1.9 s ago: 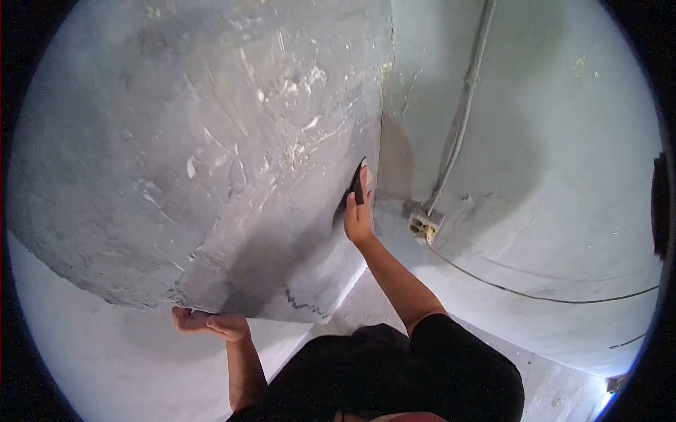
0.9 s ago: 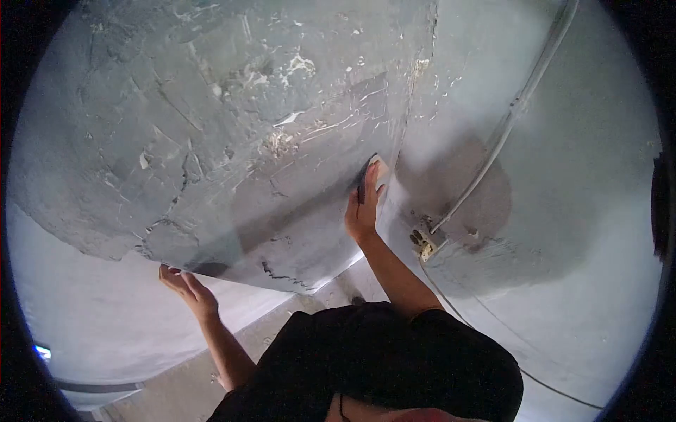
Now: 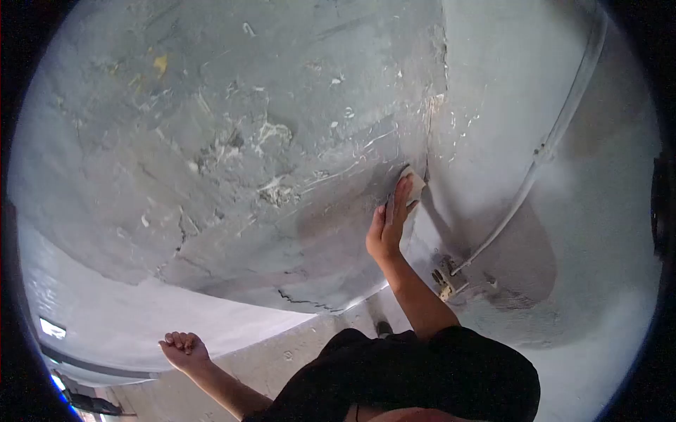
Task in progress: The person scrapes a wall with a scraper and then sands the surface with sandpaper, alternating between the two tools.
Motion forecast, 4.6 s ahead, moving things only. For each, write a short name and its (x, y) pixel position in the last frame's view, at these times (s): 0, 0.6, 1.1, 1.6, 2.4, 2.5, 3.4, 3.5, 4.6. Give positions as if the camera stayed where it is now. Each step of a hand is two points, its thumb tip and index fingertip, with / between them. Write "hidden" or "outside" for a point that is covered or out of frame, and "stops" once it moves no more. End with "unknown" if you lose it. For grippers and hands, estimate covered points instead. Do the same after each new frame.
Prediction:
dark sandpaper sheet with beige backing: (402, 193) (393, 200) (369, 222) (357, 229) (369, 226) (360, 232) (354, 239) (361, 241) (339, 306)
left hand: (159, 337)/(168, 339) (127, 299)/(142, 304) (146, 279)/(155, 279) (174, 276)/(166, 259) (170, 277)/(164, 260) (172, 277)/(162, 261) (162, 270)/(156, 256) (141, 291)/(156, 277) (146, 299)/(164, 302)
right hand: (381, 206)/(404, 180) (373, 217)/(397, 192) (354, 236)/(377, 211) (341, 247)/(364, 223) (343, 246)/(366, 224) (351, 240)/(375, 220) (341, 250)/(361, 228) (347, 254)/(364, 236) (330, 314)/(337, 303)

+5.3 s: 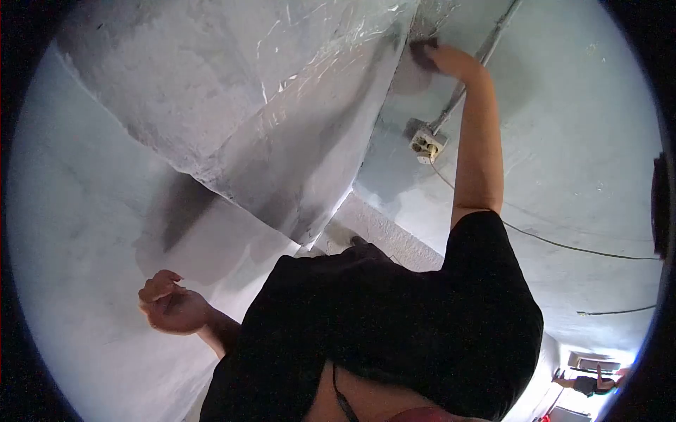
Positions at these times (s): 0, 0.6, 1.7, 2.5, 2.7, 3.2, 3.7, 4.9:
dark sandpaper sheet with beige backing: (425, 54) (429, 76) (421, 32) (428, 105) (510, 93) (566, 193) (490, 183) (419, 95)
left hand: (141, 306)/(164, 289) (144, 307)/(164, 291) (136, 309)/(157, 295) (166, 361)/(187, 345) (163, 370)/(184, 355) (200, 384)/(222, 357) (202, 396)/(225, 377) (177, 330)/(199, 315)
right hand: (422, 44)/(432, 52) (432, 72)/(442, 78) (419, 51)/(422, 46) (431, 96)/(432, 94) (513, 120)/(512, 108) (567, 211)/(564, 195) (497, 196)/(494, 193) (414, 109)/(410, 106)

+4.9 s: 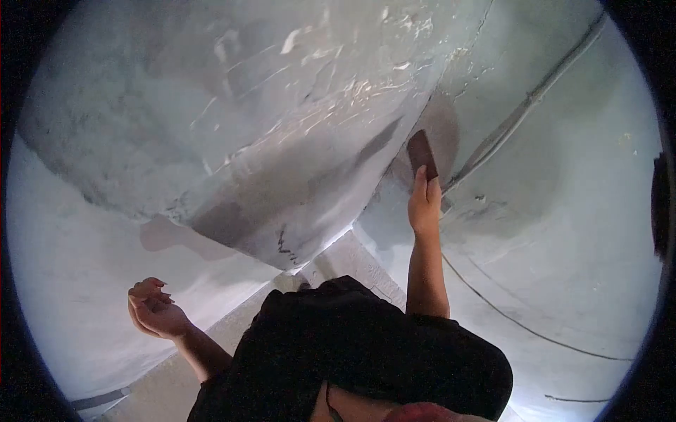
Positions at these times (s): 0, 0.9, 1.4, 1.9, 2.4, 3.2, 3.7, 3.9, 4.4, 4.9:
dark sandpaper sheet with beige backing: (423, 156) (383, 150) (378, 153) (381, 142) (364, 158) (337, 178) (368, 159) (346, 175) (352, 166) (376, 149)
left hand: (130, 298)/(153, 294) (229, 385)/(248, 374) (234, 308)/(262, 303) (249, 224)/(181, 221) (266, 232)/(195, 224) (268, 253)/(243, 230) (266, 255)/(220, 232) (267, 255)/(220, 230) (269, 254)/(220, 213) (262, 248)/(200, 224)
right hand: (413, 170)/(411, 166) (369, 160)/(379, 137) (362, 165)/(375, 142) (361, 156)/(379, 139) (350, 168)/(364, 151) (328, 183)/(347, 164) (354, 165)/(362, 155) (344, 170)/(353, 164) (334, 174)/(354, 158) (358, 161)/(376, 144)

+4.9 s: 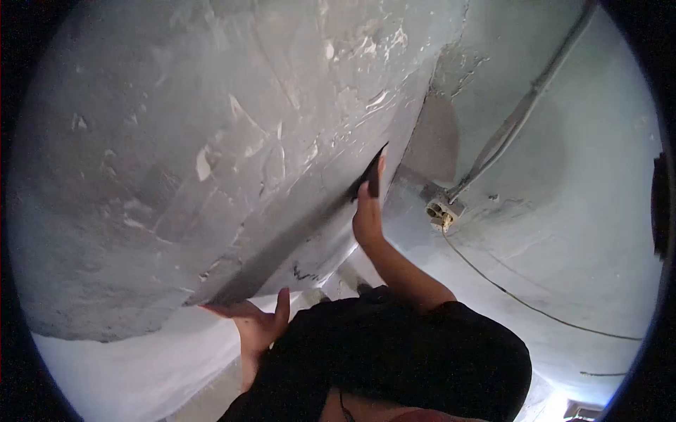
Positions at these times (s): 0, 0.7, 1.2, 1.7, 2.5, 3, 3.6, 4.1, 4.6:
dark sandpaper sheet with beige backing: (375, 173) (350, 201) (367, 180) (351, 198) (335, 215) (341, 210) (329, 224) (344, 208) (348, 206)
left hand: (279, 298)/(212, 297) (282, 287)/(209, 294) (279, 293)/(202, 301) (278, 318)/(201, 296) (265, 325)/(206, 289) (270, 323)/(208, 289) stops
right hand: (358, 191)/(375, 167) (339, 212)/(359, 181) (352, 197)/(367, 172) (341, 211)/(356, 184) (320, 228)/(343, 201) (325, 226)/(345, 201) (319, 237)/(338, 212) (318, 236)/(338, 209) (323, 227)/(342, 203)

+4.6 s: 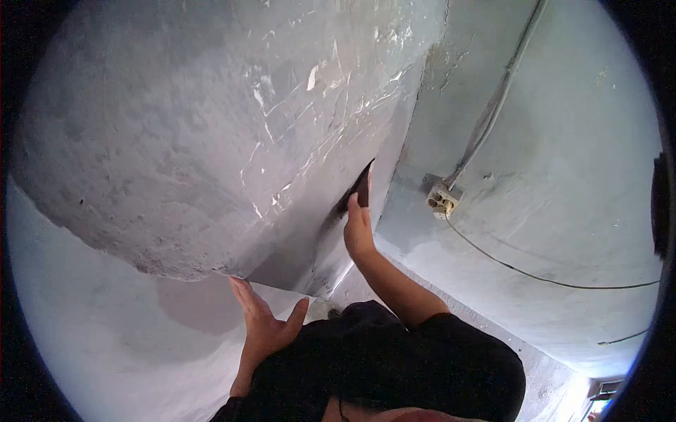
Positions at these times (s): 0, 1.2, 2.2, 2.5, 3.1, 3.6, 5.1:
dark sandpaper sheet with beige backing: (363, 187) (335, 220) (341, 213) (335, 217) (334, 212) (335, 205) (385, 267)
left hand: (303, 302)/(230, 273) (307, 300)/(225, 276) (298, 295)/(229, 279) (289, 285)/(228, 282) (320, 354)/(266, 374) (326, 339)/(274, 354) (391, 260)/(392, 255)
right hand: (343, 207)/(357, 187) (331, 232)/(342, 203) (326, 236)/(338, 203) (325, 246)/(328, 214) (335, 239)/(325, 212) (339, 237)/(329, 209) (393, 286)/(382, 259)

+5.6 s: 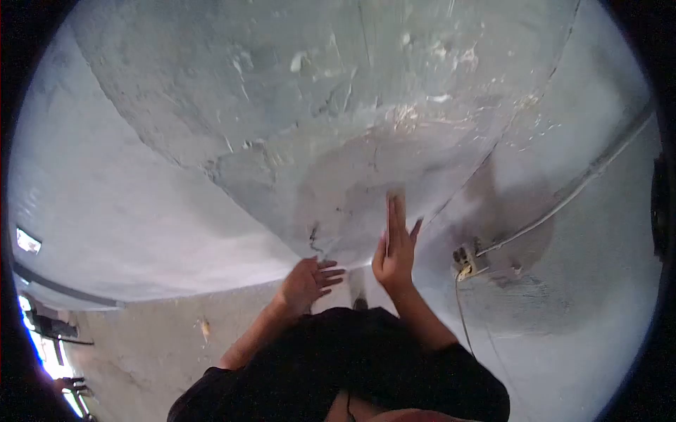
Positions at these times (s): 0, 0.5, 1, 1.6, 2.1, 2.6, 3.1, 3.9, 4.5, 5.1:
dark sandpaper sheet with beige backing: (394, 218) (359, 211) (358, 203) (355, 216) (353, 211) (354, 216) (358, 214) (355, 208) (368, 206) hidden
left hand: (315, 259)/(339, 266) (208, 311)/(225, 299) (208, 250)/(225, 244) (233, 232)/(249, 233) (195, 251)/(207, 250) (248, 278)/(260, 279) (250, 271)/(259, 272) (232, 241)/(238, 245) (240, 259)/(248, 261) (262, 294)/(269, 295)
right hand: (383, 237)/(387, 204) (345, 226)/(352, 203) (345, 219)/(351, 194) (340, 227)/(349, 205) (339, 223)/(348, 201) (347, 229)/(349, 206) (348, 230)/(351, 204) (340, 222)/(350, 197) (355, 223)/(363, 198) unknown

